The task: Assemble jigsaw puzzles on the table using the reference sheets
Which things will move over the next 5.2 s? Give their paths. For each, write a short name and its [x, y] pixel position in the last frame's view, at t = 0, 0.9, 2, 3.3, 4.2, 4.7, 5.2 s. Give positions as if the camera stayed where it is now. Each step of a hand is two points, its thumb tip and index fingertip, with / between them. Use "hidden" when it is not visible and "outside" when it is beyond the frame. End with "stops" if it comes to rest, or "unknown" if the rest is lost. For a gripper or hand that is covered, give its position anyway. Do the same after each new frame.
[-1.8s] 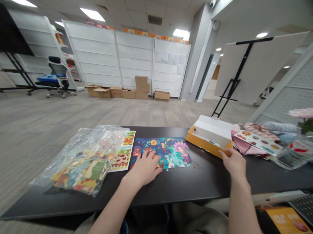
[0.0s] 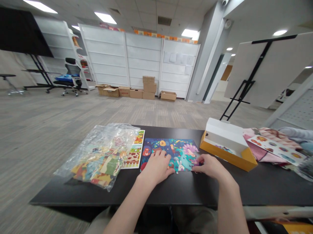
teal and purple puzzle pieces: [191, 166] [188, 164] [186, 160] [182, 157] [213, 139] [212, 143] hidden
left hand: [175, 170]/[170, 162] [171, 174]/[179, 166] [173, 166]/[179, 158] [173, 159]/[175, 153] [177, 161]/[178, 152] [176, 165]/[179, 155] [172, 166]/[173, 163]
right hand: [194, 168]/[198, 165] [193, 162]/[199, 165] [191, 157]/[197, 155] [187, 152]/[188, 151] [219, 138]/[221, 139] [220, 143]/[220, 141] [217, 144]/[218, 144]

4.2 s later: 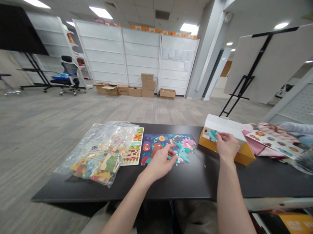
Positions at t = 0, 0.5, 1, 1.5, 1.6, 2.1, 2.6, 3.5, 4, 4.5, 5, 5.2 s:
pink flower puzzle pieces: [188, 143] [188, 143] [188, 143] [187, 144] [186, 143] [187, 143] [186, 141] [187, 141] [178, 140] [172, 144] stops
left hand: [176, 157]/[177, 148] [175, 161]/[178, 151] [171, 162]/[172, 160] [171, 163]/[169, 159] [171, 162]/[169, 160] [172, 163]/[169, 160] [172, 163]/[169, 160] [172, 163]/[170, 160] [175, 150]/[171, 144] [171, 143]/[169, 140] [171, 143]/[171, 143] [168, 143]/[166, 140]
right hand: [217, 134]/[219, 135] [218, 139]/[219, 137] [216, 140]/[217, 140] [189, 147]/[191, 147] [189, 147]/[192, 147] [189, 145]/[191, 144] [189, 145]/[186, 143] [188, 143]/[187, 141] [183, 146]/[180, 143] [177, 150]/[180, 146] [174, 149]/[179, 147] [182, 142]/[184, 142]

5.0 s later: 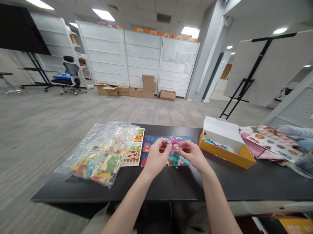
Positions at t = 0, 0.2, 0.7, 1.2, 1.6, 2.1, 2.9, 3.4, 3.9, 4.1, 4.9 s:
pink flower puzzle pieces: [174, 145] [172, 143] [173, 148] [212, 137] [208, 140] hidden hidden hidden hidden hidden hidden
light teal puzzle pieces: [183, 161] [183, 161] [183, 161] [183, 161] [183, 161] [182, 157] [183, 157] [184, 154] [178, 153] [178, 152] [179, 148]
left hand: [172, 145]/[171, 144] [169, 145]/[166, 141] [174, 151]/[174, 144] [172, 151]/[172, 143] [166, 157]/[168, 154] [175, 166]/[173, 160] [176, 166]/[175, 159] [177, 167]/[175, 161] [174, 149]/[173, 150] [174, 147]/[173, 148] [179, 150]/[176, 150]
right hand: [175, 150]/[179, 148] [182, 143]/[184, 143] [176, 147]/[180, 146] [216, 132]/[219, 135] [215, 136]/[213, 134] [181, 151]/[183, 156] [181, 153]/[184, 153] [182, 152]/[185, 151] [177, 161]/[176, 154] [177, 159]/[181, 158] [178, 149]/[181, 145]

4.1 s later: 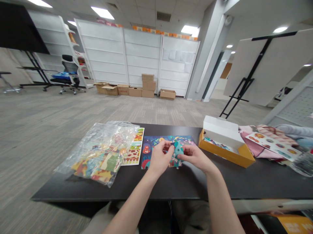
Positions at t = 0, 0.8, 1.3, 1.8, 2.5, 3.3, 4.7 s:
light teal puzzle pieces: [178, 151] [179, 148] [208, 135] [208, 140] hidden hidden hidden
teal and navy puzzle pieces: hidden [175, 161] [175, 161] [175, 161] [175, 161] [173, 153] [195, 135]
left hand: [174, 147]/[173, 148] [179, 149]/[175, 149] [175, 151]/[176, 147] [168, 159]/[167, 157] [172, 166]/[168, 160] [172, 146]/[170, 146] [175, 148]/[172, 140]
right hand: [176, 158]/[181, 157] [178, 149]/[181, 144] [208, 136]/[210, 136] [209, 138]/[210, 136] [175, 154]/[179, 152] [174, 153]/[179, 148] [198, 138]/[201, 140]

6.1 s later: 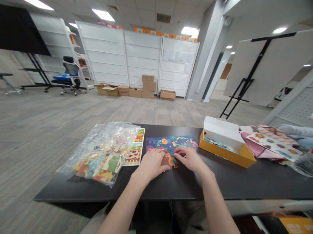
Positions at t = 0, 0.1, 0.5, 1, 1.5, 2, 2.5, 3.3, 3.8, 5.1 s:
orange puzzle pieces: [171, 160] [171, 160] [171, 157] [170, 156] [169, 158] [170, 157] [170, 157] [171, 151] [171, 152] [172, 142]
left hand: [169, 167]/[167, 158] [169, 167]/[168, 158] [171, 163]/[168, 154] [170, 165]/[167, 153] [167, 167]/[166, 155] [165, 168]/[166, 154] [173, 171]/[170, 149] [173, 155]/[166, 139] [169, 145]/[164, 142] [173, 144]/[170, 140]
right hand: [174, 154]/[175, 156] [175, 154]/[175, 155] [175, 155]/[176, 156] [171, 159]/[173, 150] [168, 156]/[171, 154] [169, 154]/[171, 153] [169, 154]/[170, 152] [174, 147]/[174, 148] [173, 149]/[176, 143] [176, 145]/[176, 138]

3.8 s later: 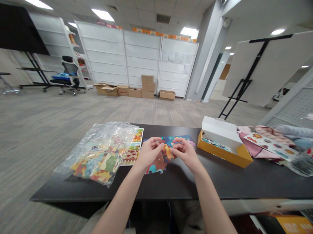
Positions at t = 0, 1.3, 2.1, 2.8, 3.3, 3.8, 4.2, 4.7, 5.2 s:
orange puzzle pieces: [168, 151] [170, 142] hidden hidden hidden hidden hidden hidden hidden
brown puzzle pieces: [159, 162] [159, 162] [159, 162] [158, 156] [158, 155] [157, 154] [156, 152] [156, 155] [161, 151]
left hand: [167, 145]/[162, 142] [170, 144]/[168, 140] [155, 157]/[156, 151] [161, 167]/[156, 160] [161, 168]/[158, 158] [159, 168]/[159, 155] [156, 166]/[157, 159] [162, 171]/[159, 149] [165, 155]/[160, 142]
right hand: [170, 149]/[173, 143] [173, 145]/[174, 138] [216, 136]/[219, 132] [165, 158]/[167, 164] [161, 158]/[164, 156] [157, 156]/[158, 154] [159, 155]/[159, 151] [157, 157]/[158, 156] [164, 155]/[163, 151]

